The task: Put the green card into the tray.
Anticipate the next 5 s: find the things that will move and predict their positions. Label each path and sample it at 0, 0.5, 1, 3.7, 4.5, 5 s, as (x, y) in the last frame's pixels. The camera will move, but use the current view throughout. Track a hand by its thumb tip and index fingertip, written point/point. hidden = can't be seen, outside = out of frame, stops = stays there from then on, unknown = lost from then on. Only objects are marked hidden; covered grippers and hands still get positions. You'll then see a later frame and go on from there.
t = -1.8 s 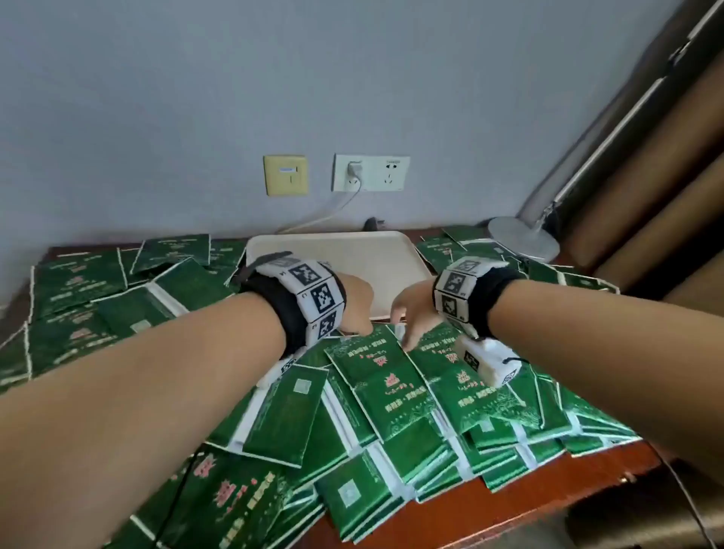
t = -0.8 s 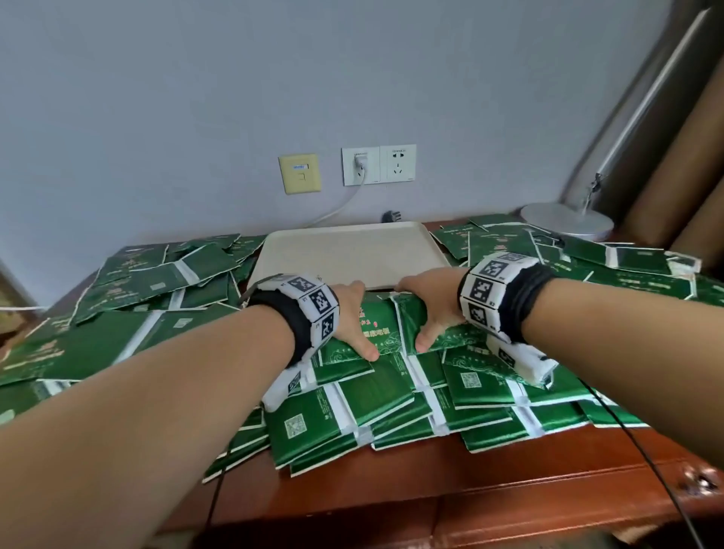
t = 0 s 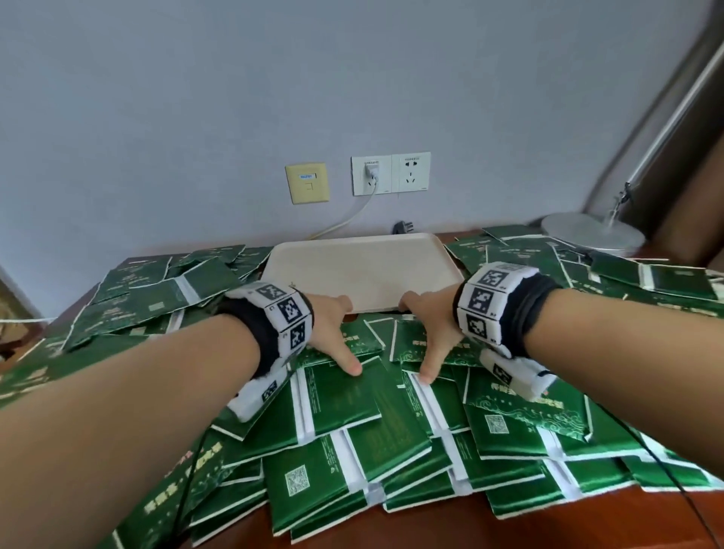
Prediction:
green card: (348, 342) (340, 320) (322, 262) (305, 250) stops
green card: (432, 342) (421, 313) (353, 257) (354, 246) stops
green card: hidden (356, 346) (356, 346) (356, 346) (356, 346) (384, 360)
left hand: (357, 371)/(347, 307) (343, 344)/(342, 294) (317, 283)/(316, 248) (302, 271)/(315, 252) (319, 300)/(325, 285) (345, 389)/(358, 345)
right hand: (422, 383)/(408, 309) (422, 346)/(410, 288) (368, 281)/(357, 251) (354, 275)/(354, 249) (365, 295)/(374, 270) (366, 347)/(389, 342)

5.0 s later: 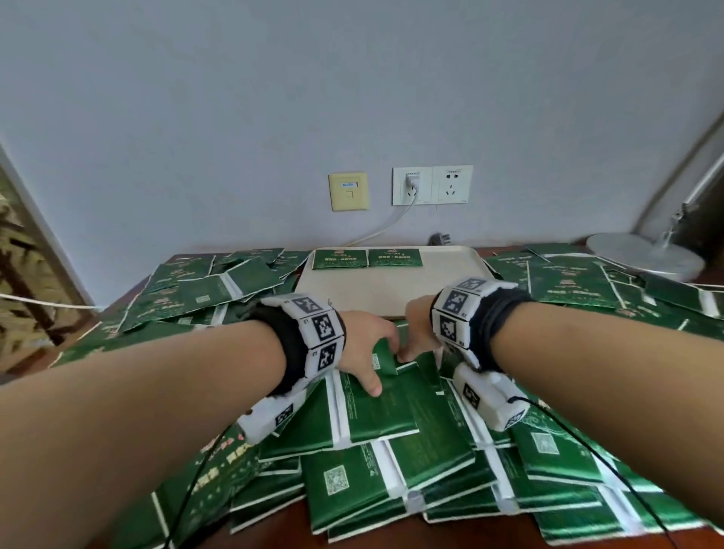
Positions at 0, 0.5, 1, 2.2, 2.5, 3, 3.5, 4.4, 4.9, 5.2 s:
green card: (345, 408) (360, 367) (380, 361) (369, 276) (357, 275) (355, 278) (354, 279) (354, 275) (344, 269) (344, 269)
green card: (419, 368) (395, 309) (454, 348) (444, 273) (412, 272) (389, 275) (387, 274) (393, 268) stops
left hand: (383, 392)/(396, 349) (361, 315)/(354, 303) (364, 354)/(357, 339) (368, 299)/(365, 270) (347, 288)/(351, 264) (348, 285)/(363, 267) (341, 281)/(356, 266) (342, 279)/(355, 262) (346, 296)/(355, 283) (328, 357)/(349, 343)
right hand: (403, 352)/(427, 348) (404, 318)/(408, 308) (437, 335)/(441, 316) (454, 292)/(453, 272) (429, 286)/(423, 273) (401, 300)/(393, 270) (407, 299)/(394, 274) (400, 306)/(385, 270) (413, 312)/(397, 273) (411, 340)/(369, 323)

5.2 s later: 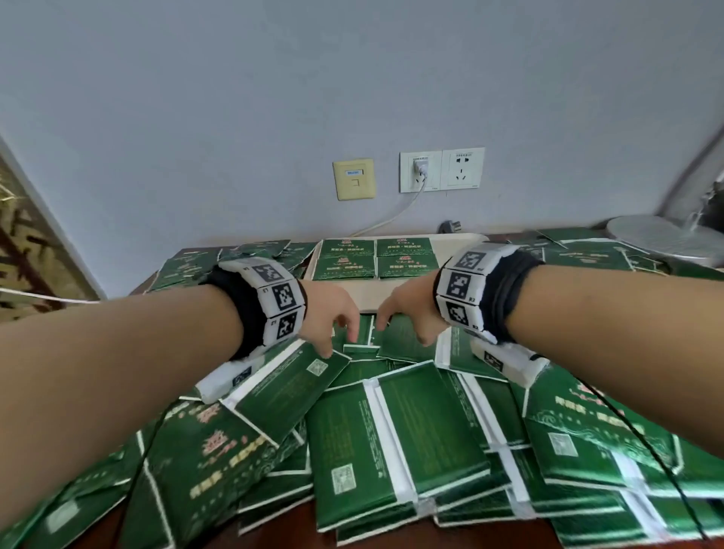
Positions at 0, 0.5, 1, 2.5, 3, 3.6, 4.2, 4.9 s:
green card: (269, 379) (281, 387) (328, 345) (341, 354) (347, 283) (361, 281) (360, 285) (353, 296)
green card: (439, 345) (439, 346) (427, 322) (418, 324) (424, 276) (410, 285) (403, 285) (403, 293)
left hand: (335, 354)/(356, 339) (338, 358)/(336, 347) (311, 274)/(326, 267) (338, 374)/(343, 329) (344, 302)/(340, 268) (352, 298)/(374, 279) (347, 302)/(366, 282) (363, 325)/(366, 310)
right hand: (420, 336)/(377, 317) (400, 339)/(382, 319) (419, 284)/(420, 284) (422, 336)/(414, 309) (432, 295)/(424, 274) (422, 304)/(420, 282) (426, 302)/(419, 285) (419, 309)/(422, 293)

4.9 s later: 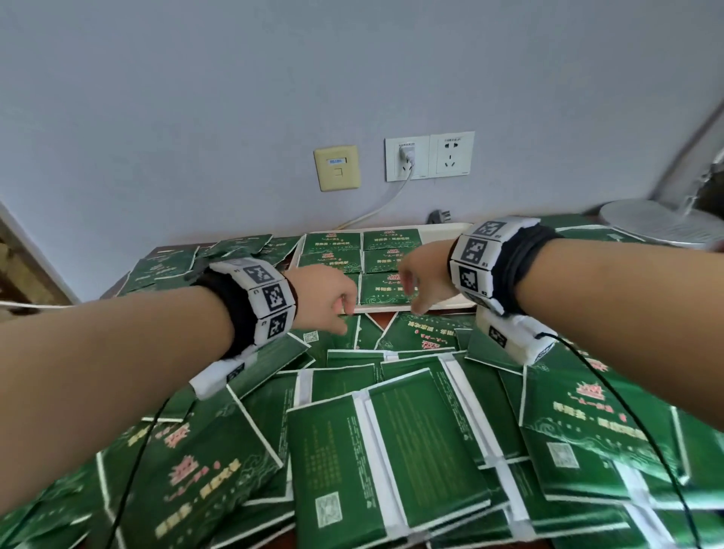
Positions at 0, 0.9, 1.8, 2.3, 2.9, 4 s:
green card: (379, 458) (339, 390) (333, 350) (337, 353) (339, 326) (476, 270)
green card: (469, 408) (454, 420) (413, 326) (421, 351) (417, 305) (461, 214)
left hand: (349, 329)/(351, 312) (320, 354)/(317, 331) (331, 410)/(308, 363) (330, 413)/(330, 352) (334, 375)/(334, 326) (476, 280)/(473, 243)
right hand: (408, 309)/(411, 291) (406, 396)/(397, 361) (427, 296)/(420, 272) (409, 378)/(438, 353) (435, 338)/(433, 311) (486, 231)/(479, 225)

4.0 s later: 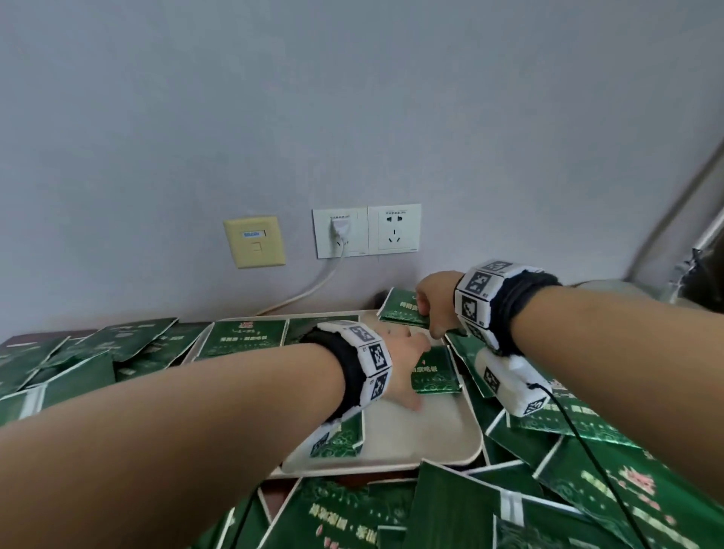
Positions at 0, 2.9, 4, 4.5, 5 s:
green card: (430, 371) (405, 371) (388, 379) stops
green card: (405, 308) (386, 327) (390, 332) stops
green card: outside outside outside (282, 507) outside
green card: (486, 506) (486, 506) (450, 538) (417, 498) (397, 547)
left hand: (422, 409)/(420, 347) (358, 406)/(381, 371) outside (218, 491)/(218, 485) outside
right hand: (435, 333)/(428, 321) (396, 360)/(408, 335) outside/(400, 518) (377, 479)/(386, 460) outside/(387, 524)

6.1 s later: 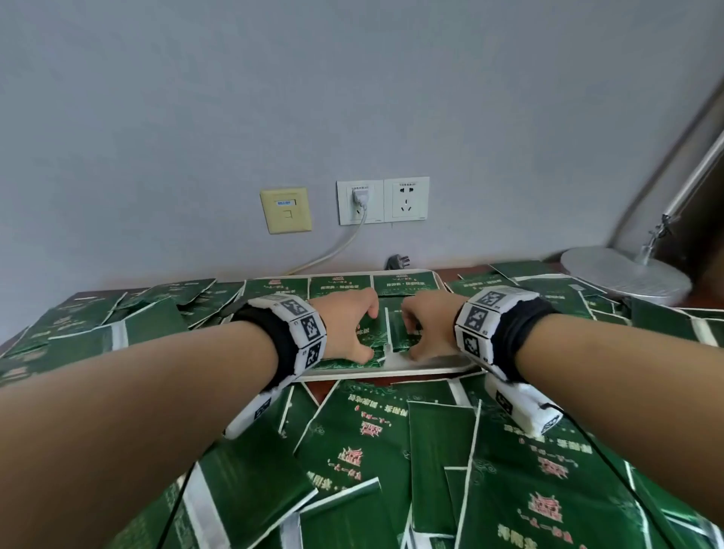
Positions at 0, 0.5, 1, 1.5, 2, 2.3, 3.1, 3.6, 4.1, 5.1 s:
green card: (369, 336) (366, 343) (367, 344) (358, 342) (333, 351) stops
green card: (405, 331) (406, 343) (409, 347) (404, 347) (396, 368) (388, 385) (388, 385) (388, 385) (388, 385) hidden
green card: (221, 498) (221, 498) (221, 498) (221, 498) (221, 498) (221, 507) (238, 467) (271, 461) (273, 455) (267, 349)
green card: (328, 523) (328, 523) (328, 523) (328, 523) (328, 523) (344, 535) (364, 507) (386, 460) (358, 441) (427, 341)
left hand: (373, 354)/(373, 313) (363, 371)/(366, 334) (362, 368)/(368, 327) (347, 366)/(357, 334) (244, 498)/(283, 436) outside/(295, 436) (254, 448)/(246, 396) (272, 531)/(287, 425) (265, 523)/(294, 407) (272, 377)/(289, 324)
right hand: (405, 358)/(410, 333) (413, 363)/(408, 339) (423, 363)/(409, 345) (421, 358)/(409, 343) (330, 513)/(368, 432) outside/(382, 519) (358, 522)/(345, 458) (311, 521)/(343, 414) (355, 527)/(363, 475) (427, 359)/(395, 311)

